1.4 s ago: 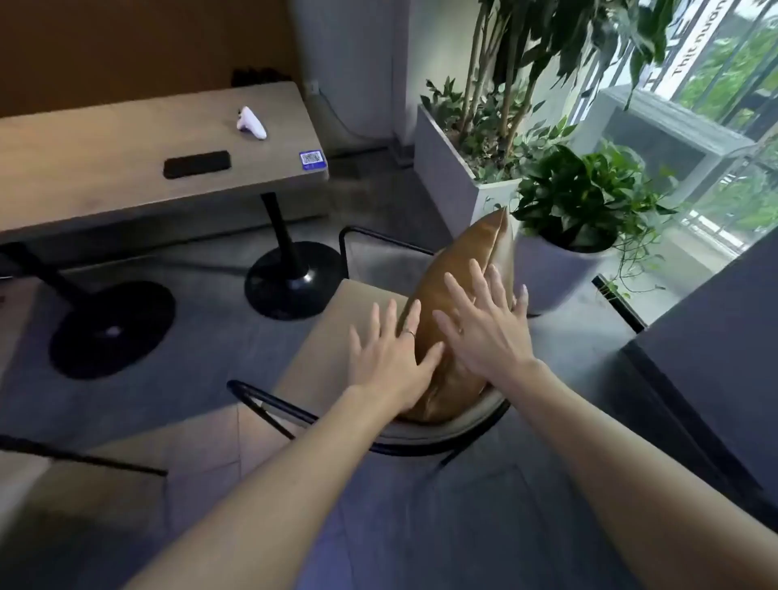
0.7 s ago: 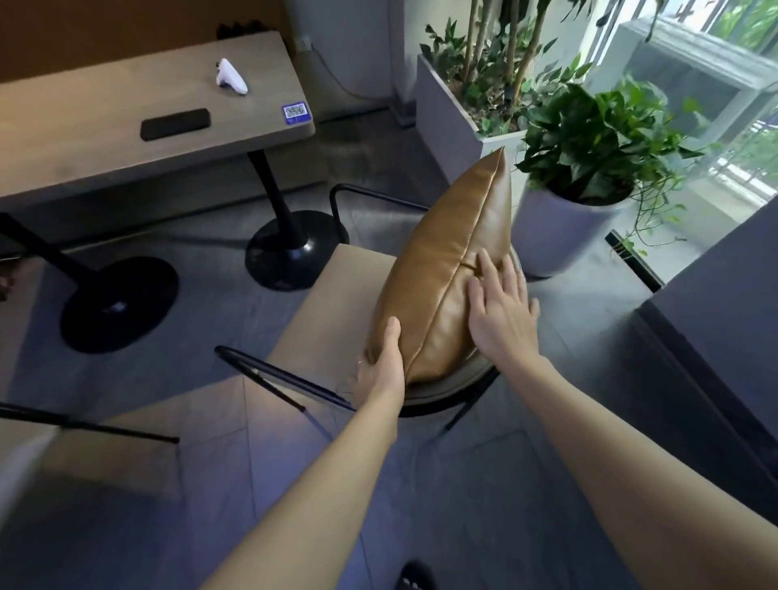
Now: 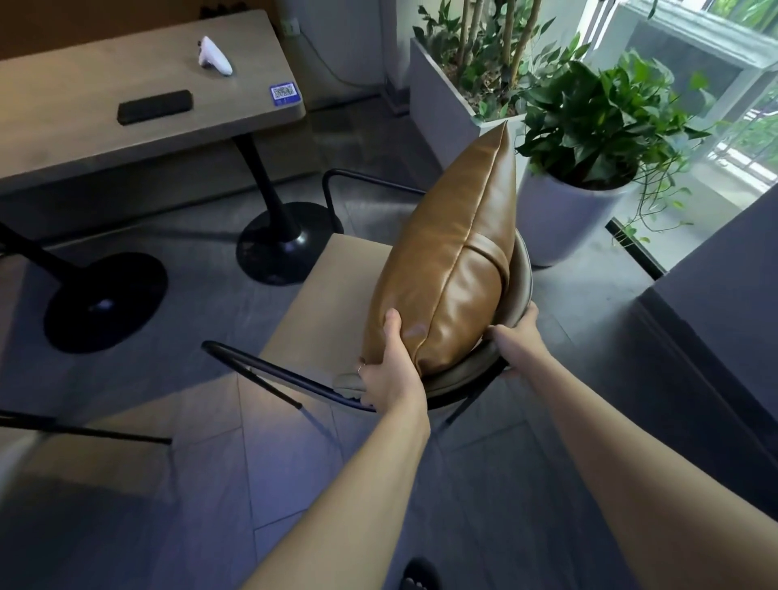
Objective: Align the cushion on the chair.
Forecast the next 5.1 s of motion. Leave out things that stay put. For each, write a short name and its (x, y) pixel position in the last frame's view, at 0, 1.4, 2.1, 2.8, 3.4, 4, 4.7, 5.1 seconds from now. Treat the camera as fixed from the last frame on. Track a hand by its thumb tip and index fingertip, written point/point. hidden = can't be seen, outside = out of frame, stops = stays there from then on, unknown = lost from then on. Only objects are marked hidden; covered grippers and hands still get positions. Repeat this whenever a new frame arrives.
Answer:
brown leather cushion: (447, 258) (311, 242) (300, 250) (287, 240) (274, 236) (252, 230) (210, 218) (201, 212)
beige chair with black metal frame: (359, 328) (303, 323) (298, 331) (286, 323) (289, 312) (274, 305) (239, 292) (235, 285)
left hand: (391, 308)/(366, 352) (220, 255)/(230, 284) (212, 270)/(218, 289) (193, 251)/(198, 266) (243, 303)/(192, 304) (223, 290)/(165, 281) (174, 277)/(129, 258) (150, 259)/(61, 244)
right hand: (481, 330)/(517, 303) (333, 311)/(392, 309) (315, 321)/(357, 322) (291, 304)/(329, 314) (317, 275)/(359, 275) (302, 264)/(351, 251) (249, 256)/(305, 247) (221, 251)/(300, 246)

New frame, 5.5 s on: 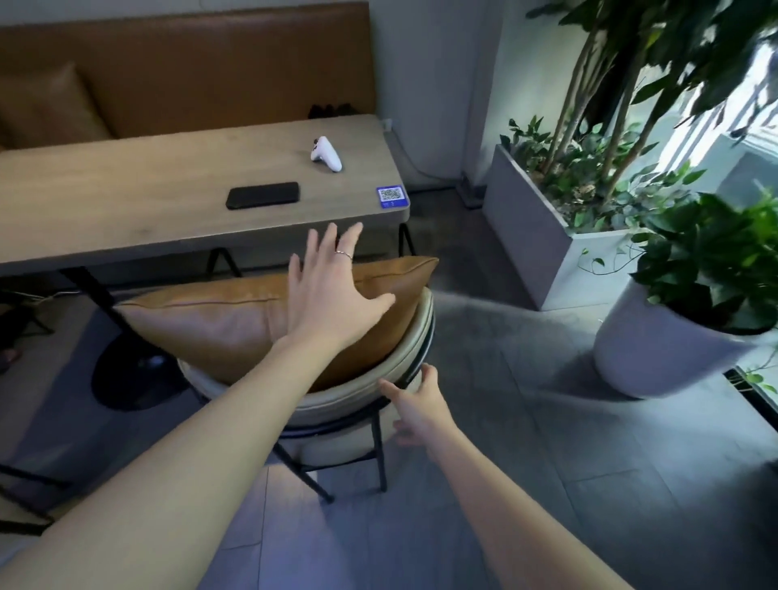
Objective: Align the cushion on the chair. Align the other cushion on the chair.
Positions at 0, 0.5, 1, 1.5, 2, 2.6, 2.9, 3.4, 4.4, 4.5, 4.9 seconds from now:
brown leather cushion: (261, 326) (256, 329) (244, 344) (246, 337) (242, 339) (243, 340) (285, 351) (307, 322) stops
beige chair with black metal frame: (328, 401) (332, 417) (329, 429) (327, 426) (328, 422) (324, 420) (322, 417) (191, 418) stops
left hand: (394, 289)/(356, 218) (431, 292)/(414, 261) (424, 301)/(407, 276) (427, 293)/(408, 265) (427, 297)/(408, 267) (430, 301)/(408, 261) (385, 273)/(366, 262) outside unknown
right hand: (377, 379)/(418, 362) (379, 356)/(425, 325) (375, 373)/(422, 338) (378, 366)/(425, 330) (375, 367)/(425, 332) (374, 366)/(413, 352) (397, 327)/(408, 321) outside/(54, 28) unknown

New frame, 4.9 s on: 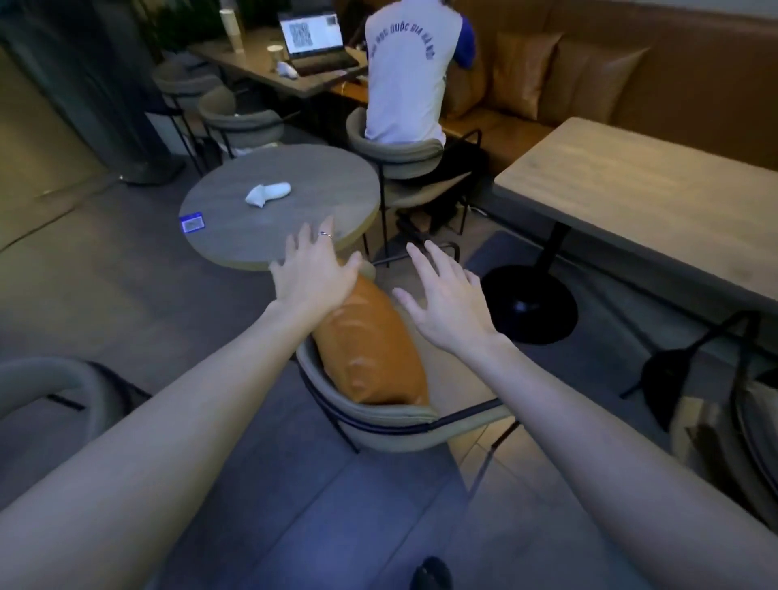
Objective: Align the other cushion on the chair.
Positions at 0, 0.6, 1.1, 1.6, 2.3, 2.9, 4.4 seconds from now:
tan leather cushion: (368, 347) (350, 322) (356, 328) (365, 322) (463, 308) (489, 291) (516, 286)
beige chair with black metal frame: (419, 395) (419, 395) (413, 369) (413, 365) (466, 366) (482, 347) (493, 330)
left hand: (356, 250)/(328, 219) (345, 279)/(308, 280) (346, 283)/(315, 284) (356, 278)/(322, 278) (447, 269)/(402, 282) (469, 262)/(431, 272) (466, 249)/(451, 251)
right hand: (397, 286)/(412, 244) (336, 334)/(360, 316) (407, 391)/(444, 384) (418, 396)/(453, 403) (542, 348)/(571, 349) (508, 333)/(548, 355) (480, 317)/(485, 333)

